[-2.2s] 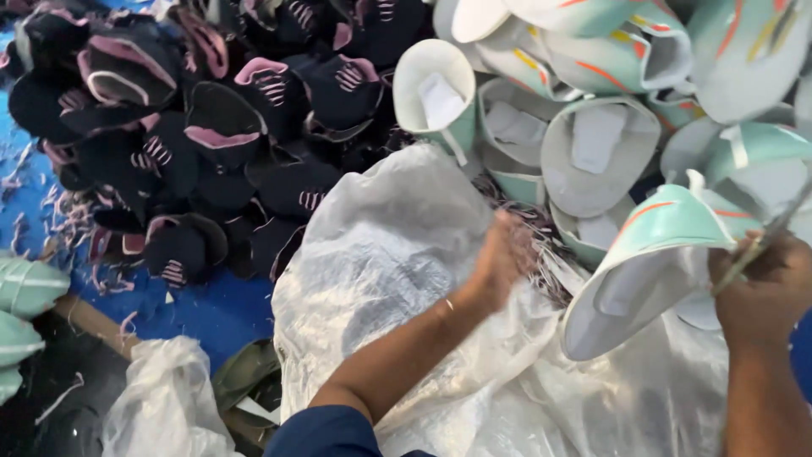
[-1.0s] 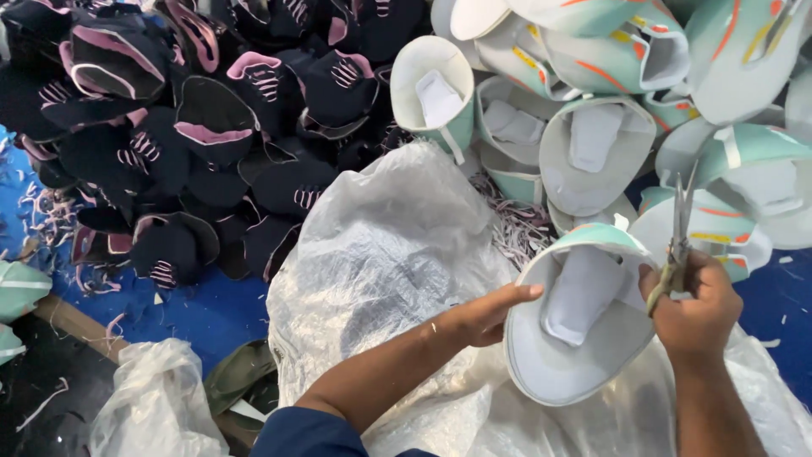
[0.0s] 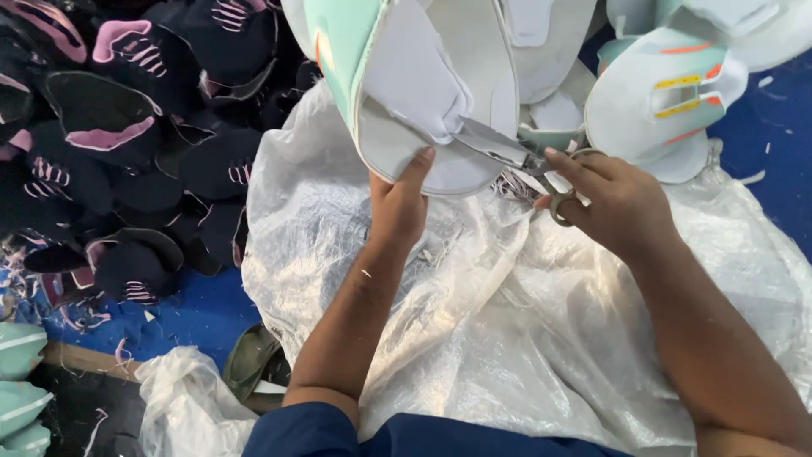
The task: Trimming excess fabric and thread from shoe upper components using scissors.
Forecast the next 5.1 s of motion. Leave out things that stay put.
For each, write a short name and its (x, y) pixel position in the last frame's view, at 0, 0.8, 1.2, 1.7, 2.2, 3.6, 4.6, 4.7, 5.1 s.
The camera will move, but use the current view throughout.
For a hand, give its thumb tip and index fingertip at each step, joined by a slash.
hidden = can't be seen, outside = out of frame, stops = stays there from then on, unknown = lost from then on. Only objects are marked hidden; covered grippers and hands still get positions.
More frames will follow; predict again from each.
metal scissors with yellowish handles: (530, 163) (580, 163) (643, 121) (673, 148) (547, 168) (576, 161) (681, 135) (698, 140) (588, 166)
mint and white shoe upper: (419, 89) (436, 93) (527, 120) (557, 117) (398, 112) (421, 118) (547, 186) (563, 162) (487, 139)
left hand: (426, 151)/(410, 118) (439, 162)/(427, 129) (489, 190)/(487, 159) (511, 233)/(494, 166) (395, 150)/(389, 124) (416, 159)/(401, 131) (476, 187)/(462, 148) (467, 181)/(457, 148) (486, 202)/(481, 187)
right hand: (554, 202)/(550, 153) (561, 185)/(577, 149) (598, 169)/(608, 128) (594, 174)/(628, 155) (525, 217)/(552, 171) (541, 196)/(565, 164) (623, 174)/(642, 157) (618, 173)/(649, 159) (539, 213)/(554, 190)

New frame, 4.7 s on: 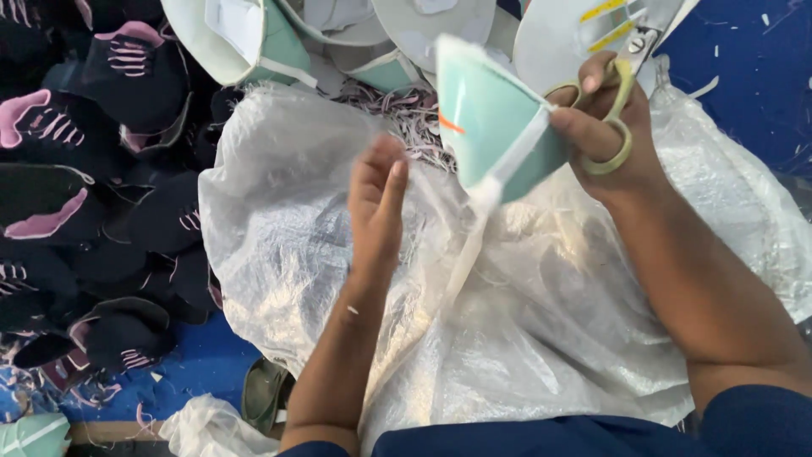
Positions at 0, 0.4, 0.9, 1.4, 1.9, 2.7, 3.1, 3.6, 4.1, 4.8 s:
metal scissors with yellowish handles: (631, 61) (526, 119) (569, 79) (498, 108) (466, 145) (478, 144) (474, 170) (488, 155) (483, 161) (500, 167)
mint and white shoe upper: (497, 124) (414, 122) (442, 106) (310, 110) (347, 113) (333, 110) (327, 133) (161, 262) (263, 299) (383, 292)
left hand: (409, 170)/(392, 138) (431, 189)/(426, 172) (457, 206)/(443, 192) (360, 163)/(344, 155) (415, 171)/(401, 167) (418, 173)/(408, 160) (426, 183)/(424, 175) (348, 162)/(338, 136) (346, 159)/(338, 136) (346, 183)/(342, 169)
right hand: (556, 120)/(586, 95) (491, 183)/(499, 155) (506, 135)/(533, 109) (492, 171)/(502, 110) (465, 200)/(475, 130) (477, 188)/(483, 134) (470, 213)/(475, 146) (484, 221)/(486, 146) (495, 235)/(484, 158) (511, 226)/(495, 159)

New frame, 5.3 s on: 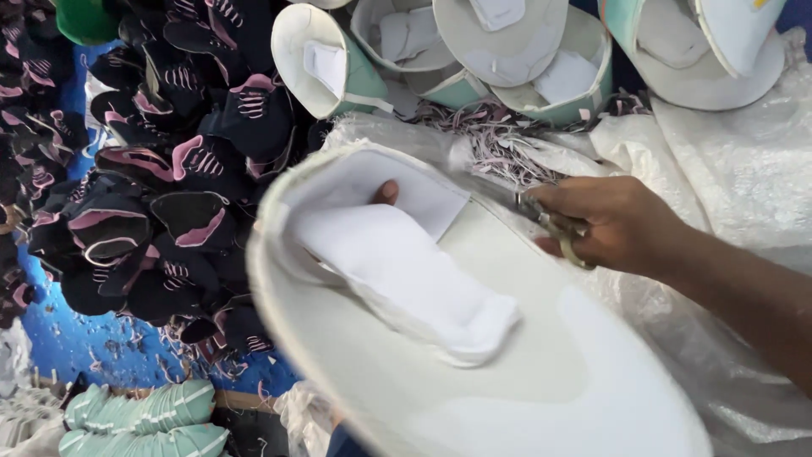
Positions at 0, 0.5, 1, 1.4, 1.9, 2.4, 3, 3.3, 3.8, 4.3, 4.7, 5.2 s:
metal scissors with yellowish handles: (528, 206) (587, 113) (585, 101) (535, 143) (512, 179) (525, 159) (559, 113) (681, 21) outside outside outside outside
mint and white shoe upper: (457, 311) (359, 108) (497, 145) (321, 191) (391, 253) (330, 199) (393, 161) (520, 336) hidden hidden hidden hidden
mint and white shoe upper: (736, 32) (736, 32) (736, 32) (736, 32) (736, 32) (736, 32) (736, 32) (736, 32) (736, 32) (736, 32) (736, 32) (775, 2)
left hand: (420, 180)/(415, 166) (457, 214)/(452, 202) (470, 214)/(479, 188) (462, 209)/(427, 168) (447, 222)/(427, 194) (453, 227)/(440, 203) (449, 218)/(444, 199) (460, 292)/(475, 262) (347, 136)/(369, 47) (489, 234)/(488, 214) (490, 235)/(491, 222) (487, 236)/(487, 224)
right hand: (539, 244)/(530, 196) (563, 180)/(567, 128) (558, 156)/(559, 123) (524, 204)/(523, 158) (521, 230)/(524, 172) (522, 218)/(526, 173) (539, 168)/(552, 127) (621, 87)/(636, 53) (658, 44)/(672, 19) (670, 36)/outside outside outside

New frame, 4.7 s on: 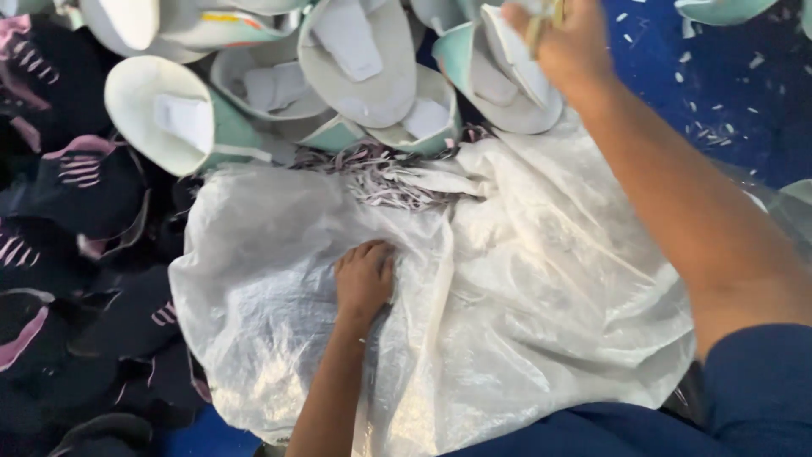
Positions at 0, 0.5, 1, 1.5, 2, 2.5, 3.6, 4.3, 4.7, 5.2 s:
metal scissors with yellowish handles: (546, 19) (520, 47) (493, 78) (463, 111) (408, 218) (399, 208) (399, 193) (410, 202) (414, 186) (404, 208)
mint and white shoe upper: hidden hidden hidden (326, 196) (241, 246) (240, 260) (275, 245) (251, 246) (257, 240) (245, 247)
mint and white shoe upper: (518, 57) (550, 57) (432, 137) stops
left hand: (390, 261)/(388, 249) (388, 262)/(385, 252) (381, 258)/(373, 241) (314, 250)/(324, 200) (277, 284)/(263, 245) (300, 275)/(277, 242) (237, 276)/(248, 216) (268, 284)/(256, 240) (293, 281)/(279, 239) (282, 286)/(270, 241)
right hand: (511, 21)/(533, 6) (577, 21)/(590, 14) unknown

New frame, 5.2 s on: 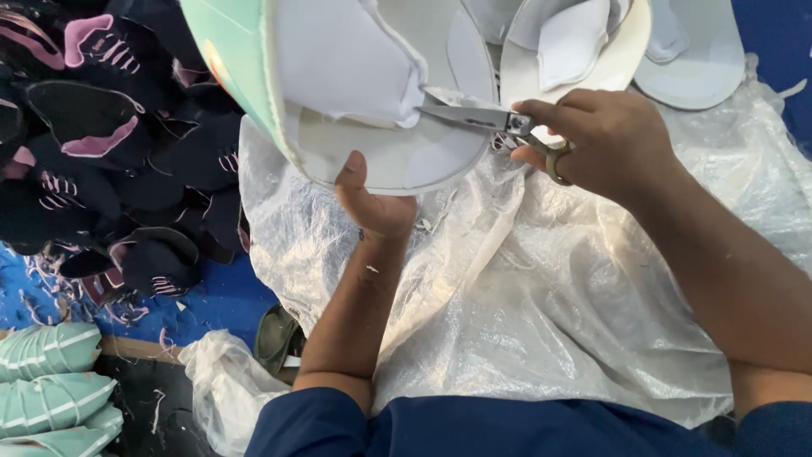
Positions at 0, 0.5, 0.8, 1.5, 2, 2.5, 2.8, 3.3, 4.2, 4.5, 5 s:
metal scissors with yellowish handles: (515, 123) (518, 125) (615, 39) (516, 124) (531, 103) (521, 108) (540, 102) (526, 106) (556, 90) (649, 58) (609, 61)
mint and white shoe upper: (355, 86) (372, 95) (432, 97) (387, 82) (372, 87) (385, 85) (360, 82) (369, 78) (391, 84) (395, 85) (424, 97)
left hand: (358, 159)/(358, 107) (363, 158)/(369, 106) (381, 149)/(387, 102) (392, 117)/(392, 94) (383, 116)/(375, 89) (397, 115)/(389, 94) (374, 117)/(364, 93) (387, 120)/(379, 97) (381, 119)/(364, 87) (393, 125)/(377, 97) (398, 134)/(387, 99)
right hand: (516, 163)/(522, 115) (519, 160)/(534, 117) (575, 113)/(581, 49) (506, 179)/(515, 122) (527, 143)/(549, 93) (519, 139)/(541, 96) (526, 158)/(547, 94) (519, 157)/(537, 101) (542, 129)/(562, 86) (601, 103)/(639, 61) (557, 115)/(621, 54)

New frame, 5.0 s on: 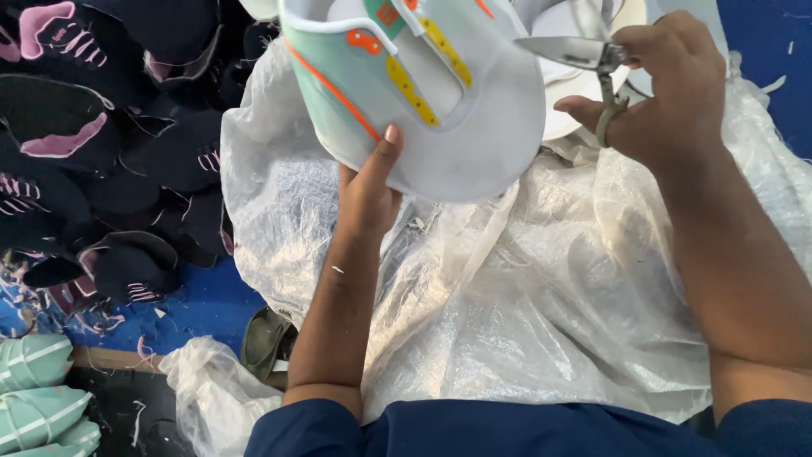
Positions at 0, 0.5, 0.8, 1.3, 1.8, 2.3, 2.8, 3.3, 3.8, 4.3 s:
metal scissors with yellowish handles: (608, 57) (592, 79) (550, 99) (568, 75) (636, 54) (621, 71) (614, 79) (565, 99) (521, 117) (510, 132)
mint and white shoe upper: (419, 91) (370, 83) (373, 83) (363, 81) (460, 103) (429, 99) (472, 111) (597, 157) (367, 180) (343, 176)
left hand: (393, 130)/(380, 94) (339, 127)/(356, 83) (335, 126)/(353, 81) (332, 123)/(350, 74) (426, 159)/(418, 115) (438, 151)/(437, 161) (446, 141)/(437, 158) (504, 193)/(494, 123) (474, 173)/(459, 114) (426, 203)/(417, 161)
right hand: (555, 111)/(621, 50) (559, 158)/(569, 97) (529, 173)/(541, 108) (545, 125)/(590, 61) (586, 79)/(601, 56) (575, 84)/(593, 63) (578, 104)/(590, 82) (536, 127)/(543, 92) (516, 182)/(526, 108) (507, 170)/(511, 126)

